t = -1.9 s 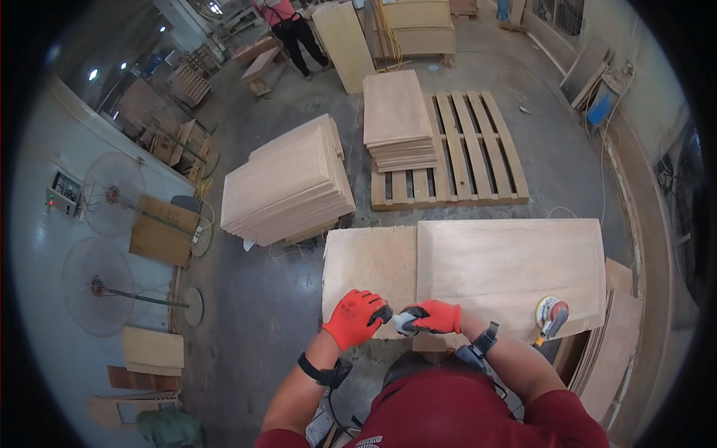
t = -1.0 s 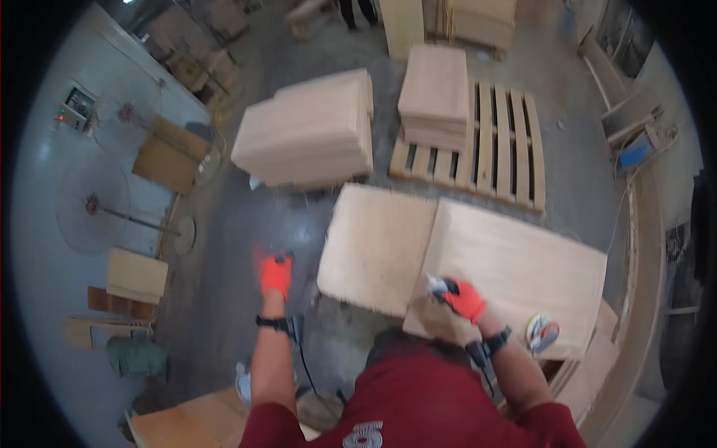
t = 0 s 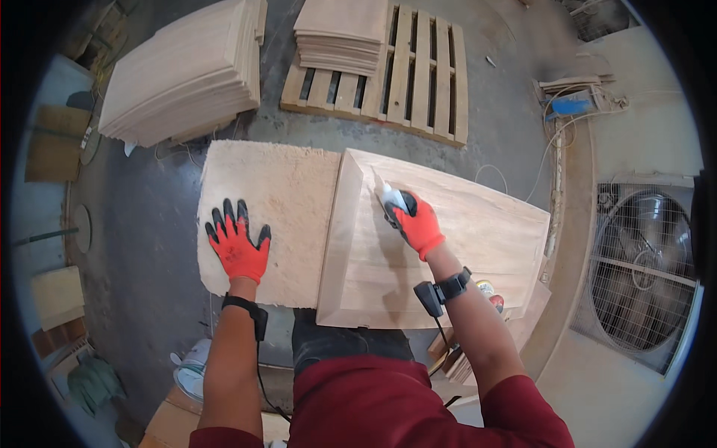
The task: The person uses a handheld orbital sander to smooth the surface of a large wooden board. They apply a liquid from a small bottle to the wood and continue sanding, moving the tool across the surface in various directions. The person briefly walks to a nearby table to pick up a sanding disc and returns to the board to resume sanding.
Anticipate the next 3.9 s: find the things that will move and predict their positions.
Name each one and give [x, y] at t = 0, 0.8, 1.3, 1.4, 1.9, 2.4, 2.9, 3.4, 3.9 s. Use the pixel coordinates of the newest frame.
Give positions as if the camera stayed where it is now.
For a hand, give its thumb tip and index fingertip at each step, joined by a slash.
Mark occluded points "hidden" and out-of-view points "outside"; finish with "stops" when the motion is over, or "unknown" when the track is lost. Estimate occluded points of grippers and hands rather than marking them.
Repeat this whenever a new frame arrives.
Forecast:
small white squeeze bottle: [393, 198] [385, 188] [374, 167] [374, 166] [390, 188] [384, 216] [378, 251] [371, 277] [366, 303]
left hand: [263, 237]/[239, 206] [264, 231]/[241, 202] [265, 230]/[241, 206] [265, 232]/[241, 209] [262, 233]/[240, 204] [262, 230]/[240, 207] [261, 228]/[239, 204] [260, 225]/[238, 202] [260, 221]/[240, 195]
right hand: [392, 210]/[395, 197] [382, 198]/[387, 192] [371, 177]/[375, 169] [370, 175]/[376, 167] [389, 199]/[392, 190] [384, 225]/[388, 216] [377, 261]/[382, 250] [372, 288]/[376, 278] [367, 314]/[371, 303]

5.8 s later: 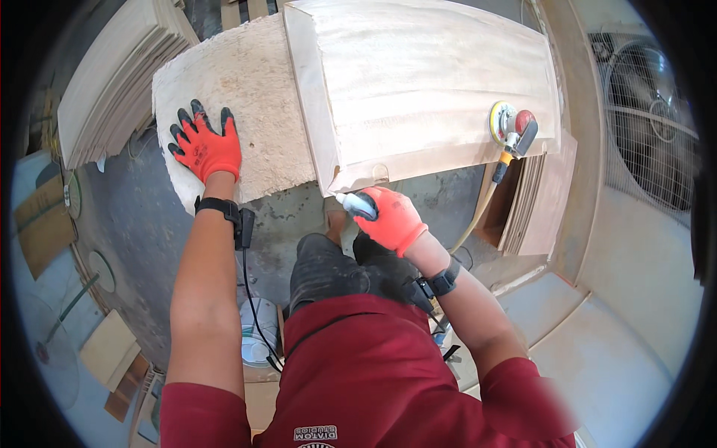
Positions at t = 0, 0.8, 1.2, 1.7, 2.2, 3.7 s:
small white squeeze bottle: [356, 204] [368, 186] [387, 183] [416, 177] [441, 170] [510, 174]
right hand: [358, 217]/[362, 203] [365, 201]/[374, 186] [382, 196]/[392, 184] [412, 189]/[420, 181] [436, 181]/[443, 176] [512, 180]/[505, 167]

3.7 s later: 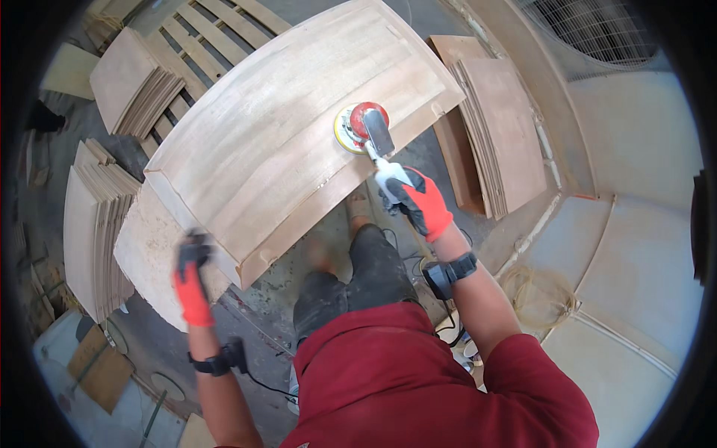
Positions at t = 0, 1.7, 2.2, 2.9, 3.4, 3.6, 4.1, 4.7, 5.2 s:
small white squeeze bottle: [391, 177] [369, 181] [382, 169] [402, 153] [419, 137] [425, 133] [438, 120] [449, 111] [458, 114]
red and yellow orbital sander: [364, 128] [288, 159] stops
left hand: [191, 255]/[193, 238] [328, 204]/[332, 201] [324, 208]/[330, 203] [322, 205]/[326, 203] [319, 201]/[327, 201] [326, 210]/[335, 213] [330, 252]/[330, 243] [327, 238]/[327, 240] [321, 242]/[322, 243]
right hand: [392, 185]/[385, 172] [371, 191]/[372, 178] [383, 178]/[388, 171] [402, 160]/[406, 156] [419, 145]/[421, 142] [425, 139]/[428, 136] [437, 127]/[440, 127] [448, 117]/[449, 118] [456, 120]/[457, 121]

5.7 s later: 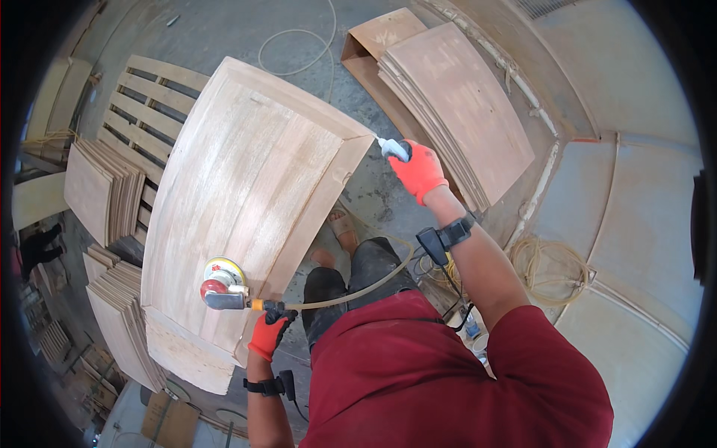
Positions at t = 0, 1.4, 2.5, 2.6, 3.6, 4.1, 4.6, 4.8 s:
small white squeeze bottle: [393, 149] [343, 123] [285, 88] [283, 86] [256, 75] [255, 63] [254, 62] [254, 76]
left hand: [287, 317]/[292, 312] [298, 332]/[293, 322] [313, 327]/[316, 323] [314, 326]/[317, 322] [318, 323]/[322, 322] [315, 321]/[318, 319] stops
right hand: [390, 159]/[396, 155] [342, 134]/[348, 125] [287, 94]/[293, 87] [284, 93]/[290, 86] [258, 81]/[266, 75] [256, 70]/[263, 63] [255, 69]/[262, 60] [255, 82]/[264, 73]

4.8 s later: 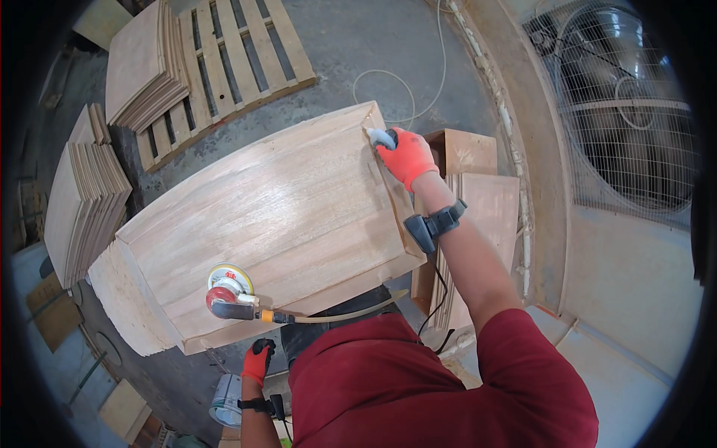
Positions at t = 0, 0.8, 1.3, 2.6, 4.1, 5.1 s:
small white squeeze bottle: [381, 138] [364, 147] [334, 155] [256, 182] [178, 216] [147, 233]
left hand: [268, 345]/[270, 342] [259, 344]/[261, 341] [255, 348]/[258, 347] [254, 359]/[257, 354] [258, 370]/[260, 366] [256, 372]/[262, 370]
right hand: [380, 147]/[388, 142] [361, 156]/[371, 152] [331, 166]/[341, 161] [256, 195]/[266, 186] [180, 227]/[185, 213] [149, 243]/[154, 229]

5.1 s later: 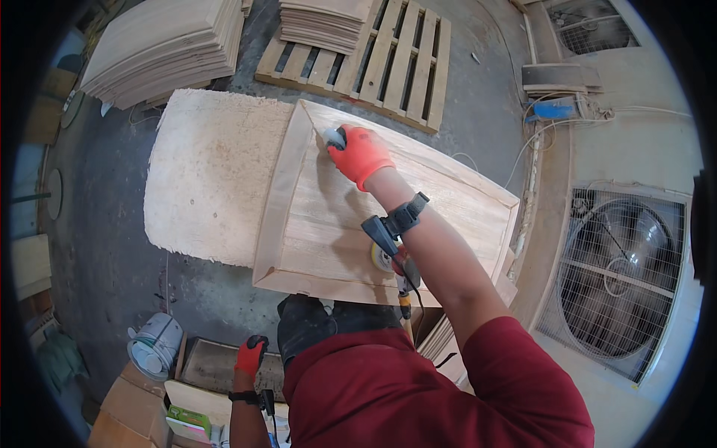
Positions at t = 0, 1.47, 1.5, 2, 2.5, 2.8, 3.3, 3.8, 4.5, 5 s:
small white squeeze bottle: [334, 138] [462, 197] [465, 198] [475, 209] [474, 208] [476, 199] [477, 196] [450, 206] [343, 148] [331, 142]
left hand: [261, 340]/[265, 340] [265, 318]/[265, 317] [266, 317]/[266, 317] [273, 316]/[273, 313] [275, 312]/[274, 310] [272, 315]/[272, 313] [273, 317]/[273, 315] [284, 312]/[282, 312] [263, 325]/[263, 324] [262, 332]/[261, 331]
right hand: [331, 148]/[342, 142] [459, 202]/[462, 202] [461, 203]/[465, 204] [473, 215]/[475, 216] [473, 213]/[475, 214] [474, 203]/[476, 205] [474, 202]/[475, 201] [448, 212]/[447, 206] [341, 157]/[347, 148] [332, 152]/[341, 145]

